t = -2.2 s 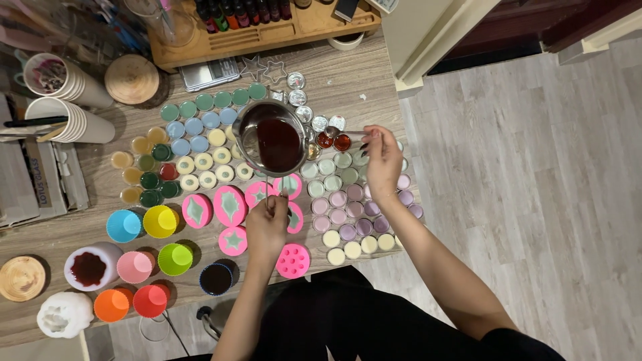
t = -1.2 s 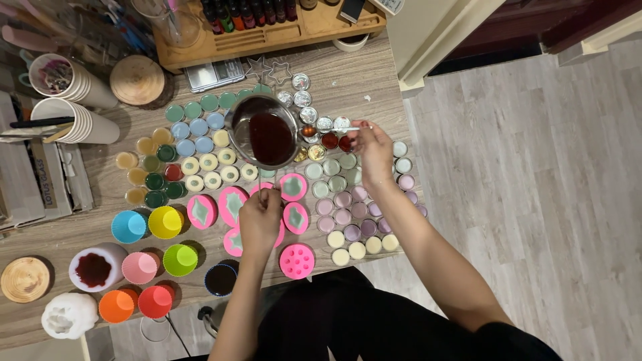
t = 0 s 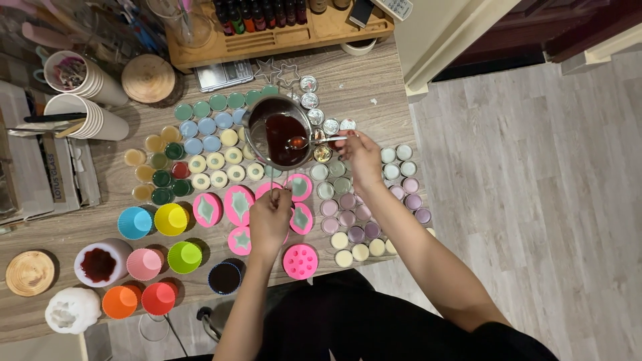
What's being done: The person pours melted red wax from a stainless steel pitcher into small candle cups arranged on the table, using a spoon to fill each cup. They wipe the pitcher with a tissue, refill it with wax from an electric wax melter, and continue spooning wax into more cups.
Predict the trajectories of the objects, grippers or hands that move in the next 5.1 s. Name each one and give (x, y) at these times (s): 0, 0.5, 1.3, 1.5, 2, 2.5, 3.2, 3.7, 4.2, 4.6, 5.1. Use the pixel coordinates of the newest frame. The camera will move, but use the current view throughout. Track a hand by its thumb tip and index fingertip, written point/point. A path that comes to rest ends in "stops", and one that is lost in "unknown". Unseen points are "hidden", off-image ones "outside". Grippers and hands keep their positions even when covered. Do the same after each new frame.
stainless steel wax pitcher: (279, 132) (268, 132) (288, 132) (278, 135) (273, 132) (288, 132) (269, 129) (283, 128) (288, 127) (267, 126) (269, 125)
small metal spoon: (318, 140) (336, 135) (322, 140) (331, 135) (349, 135) (323, 137) (340, 132) (326, 134) (325, 138) (344, 131) (347, 128)
right hand: (350, 134)/(339, 133) (365, 133)/(355, 130) (352, 136)/(341, 134) (364, 131)/(354, 130) (370, 135)/(361, 131) (347, 132)/(337, 131) (371, 132)/(361, 128) (355, 127)/(345, 125) (357, 133)/(347, 131) (375, 129)/(364, 127) (376, 128)/(365, 124)

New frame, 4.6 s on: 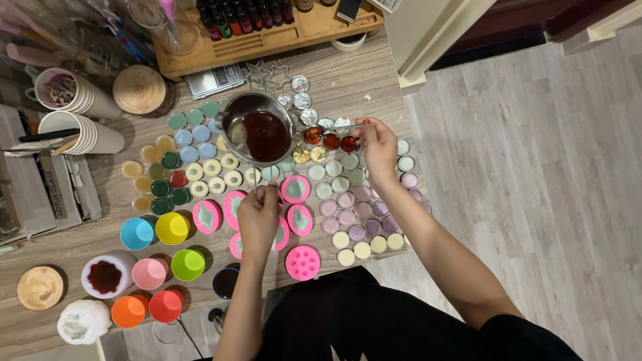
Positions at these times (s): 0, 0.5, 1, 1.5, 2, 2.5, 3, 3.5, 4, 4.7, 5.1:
stainless steel wax pitcher: (258, 128) (260, 128) (291, 123) (287, 120) (273, 117) (281, 118) (279, 119) (275, 122) (286, 120) (277, 124) (280, 121)
small metal spoon: (336, 128) (338, 124) (323, 126) (329, 125) (341, 119) (320, 119) (320, 123) (347, 122) (325, 123) (348, 121) (351, 118)
left hand: (274, 187)/(280, 201) (275, 186)/(279, 200) (298, 184)/(300, 202) (297, 179)/(297, 199) (286, 173)/(289, 195) (291, 177)/(293, 197) (290, 178)/(292, 196) (285, 180)/(288, 197) (294, 181)/(296, 199) (288, 182)/(290, 199) (290, 178)/(292, 197)
right hand: (367, 124)/(356, 123) (367, 122)/(356, 119) (345, 120)/(336, 119) (361, 123)/(351, 120) (365, 119)/(356, 115) (348, 114)/(339, 111) (352, 119)/(342, 115) (371, 122)/(362, 118) (350, 117)/(340, 115) (377, 120)/(368, 115) (378, 116)/(368, 111)

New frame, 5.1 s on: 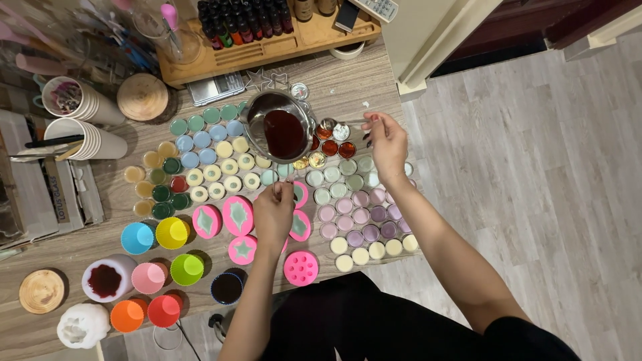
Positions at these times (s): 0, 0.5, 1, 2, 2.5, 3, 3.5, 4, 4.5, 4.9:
stainless steel wax pitcher: (278, 126) (285, 128) (272, 132) (295, 121) (294, 124) (277, 130) (294, 128) (298, 128) (287, 128) (299, 128)
small metal spoon: (348, 122) (323, 132) (340, 124) (329, 122) (338, 128) (359, 128) (335, 128) (345, 130) (362, 129) (341, 127)
left hand: (288, 183)/(291, 201) (293, 187)/(294, 206) (284, 189)/(286, 206) (303, 183)/(303, 200) (302, 185)/(305, 197) (290, 190)/(291, 208) (302, 188)/(303, 206) (306, 188)/(305, 206) (298, 187)/(300, 204) (305, 188)/(305, 206)
right hand: (374, 120)/(364, 116) (348, 126)/(339, 124) (369, 121)/(359, 118) (354, 115)/(343, 115) (370, 124)/(360, 120) (383, 124)/(373, 122) (362, 121)/(352, 119) (376, 128)/(366, 124) (385, 128)/(375, 125) (370, 122)/(359, 120)

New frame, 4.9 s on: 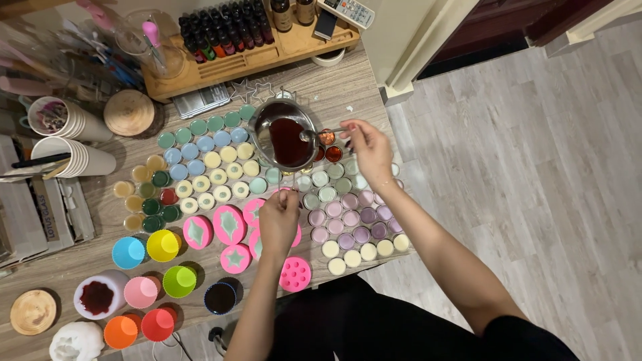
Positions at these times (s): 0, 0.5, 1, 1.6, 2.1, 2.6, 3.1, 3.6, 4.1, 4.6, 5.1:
stainless steel wax pitcher: (285, 135) (287, 138) (273, 142) (284, 140) (278, 138) (275, 139) (288, 135) (275, 139) (273, 138) (283, 135) (277, 138)
small metal spoon: (325, 132) (324, 145) (348, 134) (321, 144) (340, 136) (345, 132) (324, 142) (337, 136) (345, 131) (315, 140) (328, 136)
right hand: (353, 127)/(342, 125) (355, 140)/(344, 137) (371, 132)/(362, 128) (343, 137)/(333, 137) (368, 135)/(358, 131) (367, 131)/(359, 127) (347, 133)/(337, 132) (366, 133)/(356, 130) (365, 130)/(357, 126) (339, 133)/(330, 131) (358, 132)/(348, 129)

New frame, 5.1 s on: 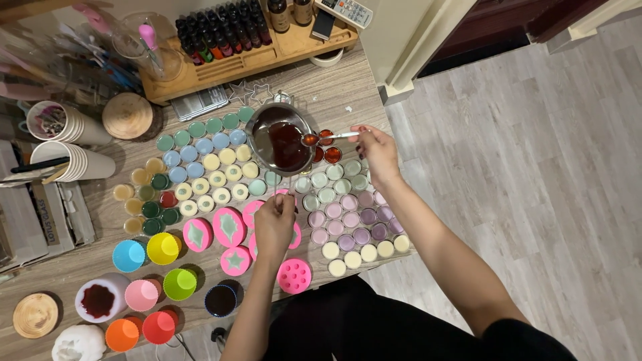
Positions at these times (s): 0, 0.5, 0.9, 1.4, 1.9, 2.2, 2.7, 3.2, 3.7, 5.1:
stainless steel wax pitcher: (281, 138) (280, 139) (281, 138) (286, 136) (275, 139) (281, 138) (283, 138) (280, 140) (278, 138) (298, 143)
small metal spoon: (332, 136) (350, 134) (326, 134) (321, 145) (348, 136) (349, 135) (314, 145) (325, 143) (351, 134) (334, 147)
right hand: (362, 133)/(352, 129) (372, 132)/(364, 129) (356, 128)/(346, 125) (351, 139)/(340, 136) (376, 134)/(366, 130) (371, 134)/(363, 131) (339, 138)/(329, 135) (356, 139)/(346, 136) (378, 133)/(368, 129) (352, 141)/(343, 140)

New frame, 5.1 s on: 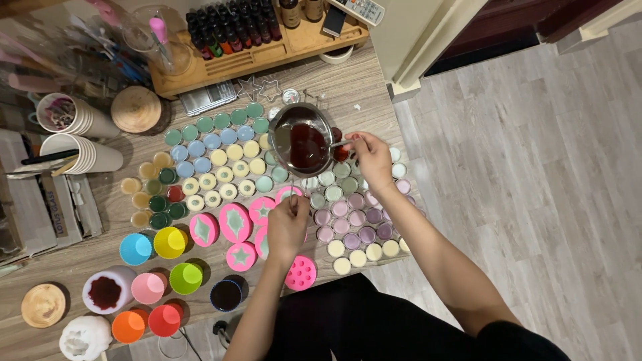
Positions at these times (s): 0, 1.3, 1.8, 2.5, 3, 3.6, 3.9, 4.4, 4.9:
stainless steel wax pitcher: (302, 139) (292, 144) (280, 147) (262, 148) (267, 148) (278, 145) (270, 146) stops
small metal spoon: (338, 143) (336, 141) (313, 153) (340, 135) (307, 141) (311, 149) (332, 136) (340, 134) (308, 147)
left hand: (305, 198)/(305, 211) (298, 202)/(296, 220) (291, 205)/(293, 220) (280, 206)/(284, 218) (281, 206)/(283, 223) (290, 202)/(291, 220) stops
right hand: (356, 137)/(347, 137) (366, 135)/(356, 132) (342, 145)/(332, 143) (365, 134)/(356, 129) (339, 131)/(328, 129) (339, 140)/(329, 139) (361, 131)/(351, 128) (363, 132)/(354, 127) (331, 138)/(323, 137)

